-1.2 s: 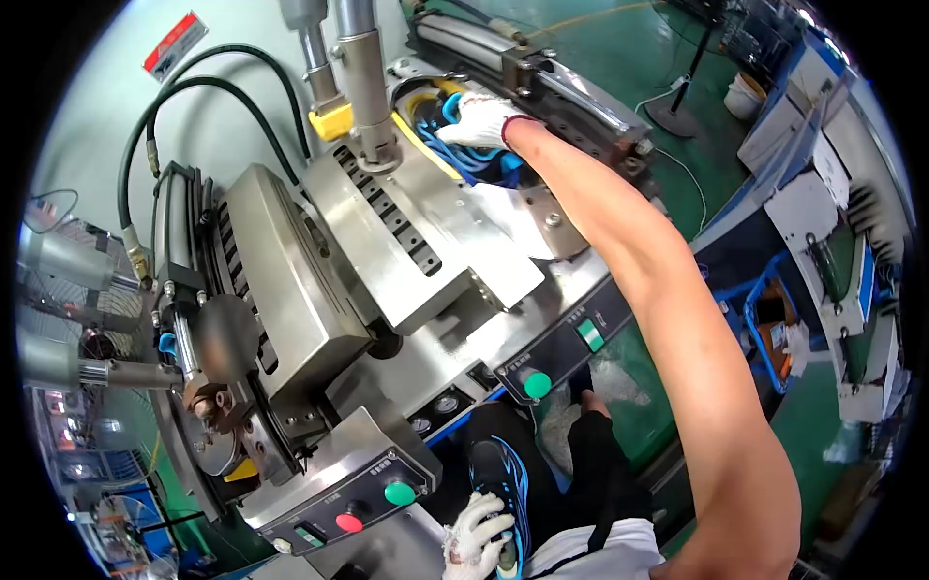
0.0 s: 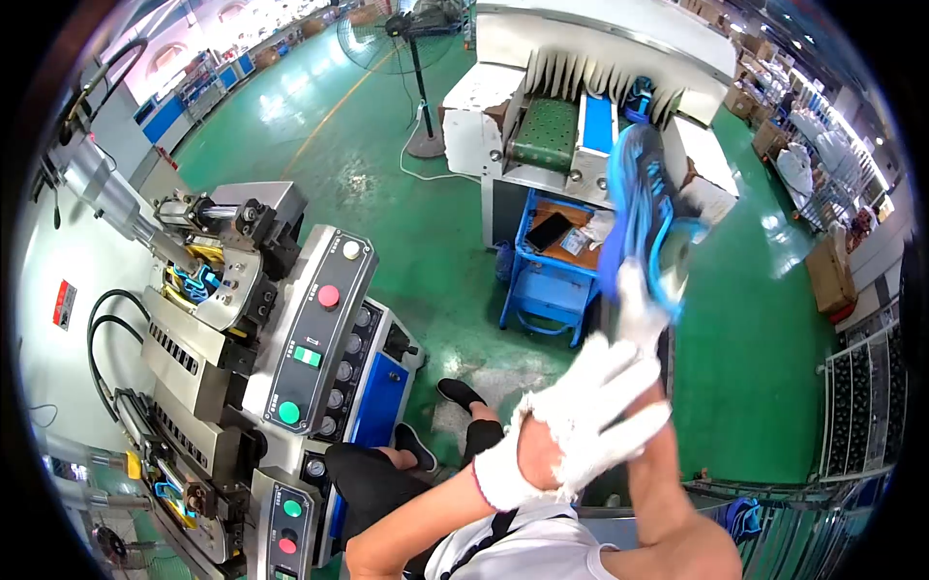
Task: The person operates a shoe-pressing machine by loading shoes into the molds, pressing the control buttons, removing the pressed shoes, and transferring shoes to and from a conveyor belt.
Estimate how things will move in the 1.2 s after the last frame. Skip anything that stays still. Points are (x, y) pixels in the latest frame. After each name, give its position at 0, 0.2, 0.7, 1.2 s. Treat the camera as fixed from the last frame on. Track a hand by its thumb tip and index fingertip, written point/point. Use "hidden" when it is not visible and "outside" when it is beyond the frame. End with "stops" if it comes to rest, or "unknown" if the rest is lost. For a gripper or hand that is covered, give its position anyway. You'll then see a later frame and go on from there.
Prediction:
black and blue sneaker: (643, 215) (639, 164) hidden hidden
left hand: (617, 439)/(650, 405) (522, 458)/(525, 428) outside outside
right hand: (615, 266)/(637, 239) (636, 169)/(659, 169) (609, 189)/(611, 182) (424, 407)/(420, 381)

